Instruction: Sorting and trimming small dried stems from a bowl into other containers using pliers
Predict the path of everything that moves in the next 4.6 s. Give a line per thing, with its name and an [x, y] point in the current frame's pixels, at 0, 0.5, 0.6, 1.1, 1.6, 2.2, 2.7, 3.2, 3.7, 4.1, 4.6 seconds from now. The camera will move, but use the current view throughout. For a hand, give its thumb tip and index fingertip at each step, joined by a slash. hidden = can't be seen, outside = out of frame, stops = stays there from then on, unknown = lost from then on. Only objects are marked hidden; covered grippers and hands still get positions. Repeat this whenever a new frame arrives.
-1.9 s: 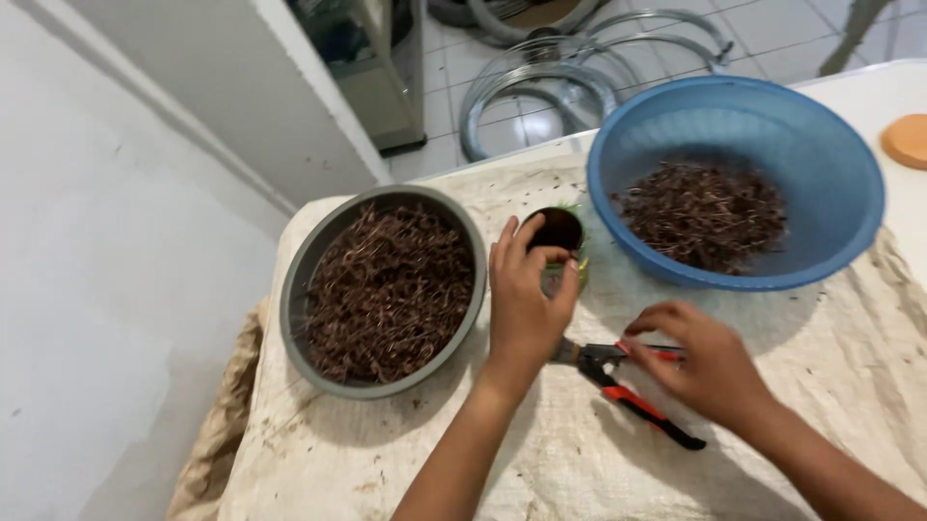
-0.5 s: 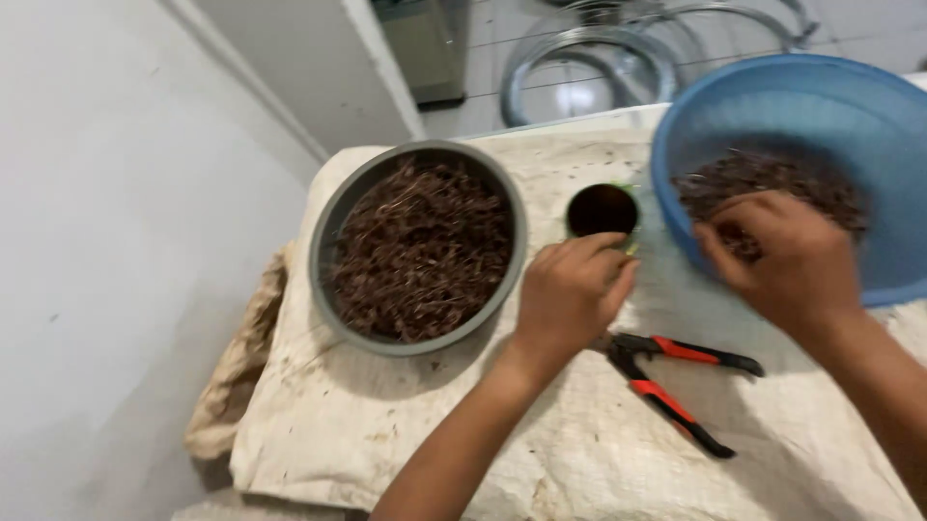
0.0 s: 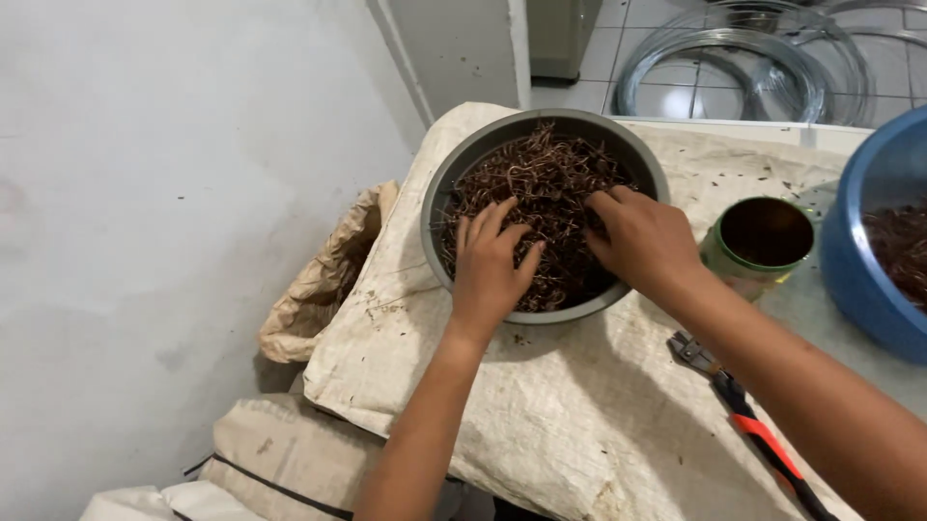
small bent brown wire-like stem: hidden hidden hidden [618, 206] [630, 219] [637, 221] [646, 220] [649, 220] [650, 217] [656, 220] [676, 214]
left hand: [542, 241]/[528, 229] [537, 240]/[530, 230] [537, 240]/[531, 230] [581, 234]/[575, 204] [617, 225]/[615, 217] [634, 212]/[624, 209] [650, 218]/[639, 206] [654, 222]/[647, 208] [652, 221]/[647, 209] [657, 222]/[648, 210] [675, 215]/[670, 201]
right hand: [590, 234]/[597, 210] [592, 205]/[590, 195] [605, 209]/[601, 196] [638, 210]/[622, 204] [647, 228]/[635, 212] [647, 238]/[645, 226] [648, 230]/[652, 214] [657, 233]/[650, 220] [648, 237]/[645, 225] [660, 235]/[660, 219] [742, 448]/[791, 358]

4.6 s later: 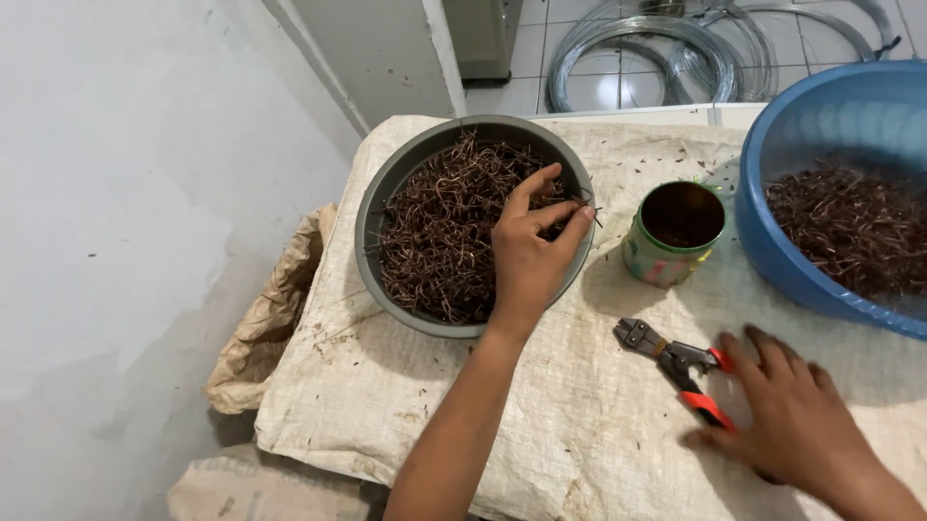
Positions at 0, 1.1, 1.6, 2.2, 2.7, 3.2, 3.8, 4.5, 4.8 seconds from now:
red and black cutting pliers: [692, 372] [681, 313] [682, 312] [666, 303] [659, 296] [693, 362] stops
small bent brown wire-like stem: [591, 211] [628, 207] [644, 204] [659, 194] [663, 182] [644, 170] hidden hidden hidden
left hand: [589, 212]/[584, 199] [632, 220]/[633, 222] [649, 218]/[649, 216] [657, 209]/[656, 210] [660, 193]/[658, 197] [648, 184]/[648, 187] [862, 237]/[832, 245] outside/[919, 251] outside
right hand: [689, 424]/[722, 331] [674, 360]/[668, 321] [678, 359]/[666, 317] [652, 359]/[642, 338] [645, 341]/[622, 318] [683, 394]/[706, 326] [884, 254]/[926, 223] outside outside

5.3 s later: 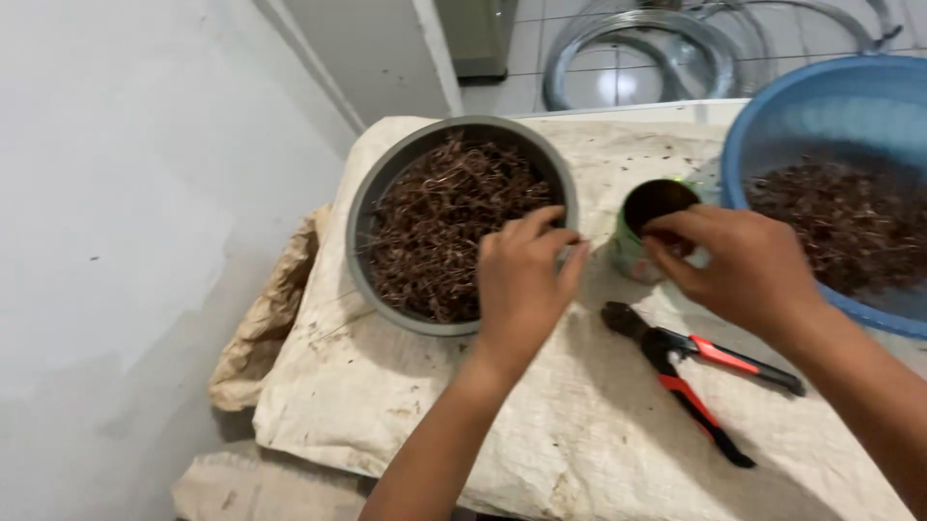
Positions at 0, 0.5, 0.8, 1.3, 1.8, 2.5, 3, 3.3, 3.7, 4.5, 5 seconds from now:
red and black cutting pliers: [678, 359] [678, 359] [678, 359] [678, 359] [678, 359] [678, 359] [678, 359] [678, 359] [678, 359] [681, 360] [722, 379]
small hooked brown wire-like stem: hidden hidden hidden hidden [528, 229] [672, 209] [690, 194] [695, 204] [684, 179] [670, 172] [672, 171]
left hand: [588, 247]/[580, 237] [471, 252]/[468, 251] [469, 252]/[467, 250] [474, 251]/[467, 243] [530, 243]/[526, 228] [671, 220]/[671, 205] [677, 207]/[681, 192] [678, 206]/[682, 196] [685, 203]/[685, 193] [674, 194]/[670, 179] [680, 189]/[671, 186]
right hand: [654, 246]/[652, 230] [511, 241]/[515, 231] [514, 229]/[521, 224] [500, 239]/[508, 221] [541, 240]/[536, 206] [681, 214]/[680, 199] [712, 200]/[700, 185] [714, 205]/[700, 209] [709, 203]/[704, 194] [672, 362]/[702, 323] [756, 420]/[720, 391]

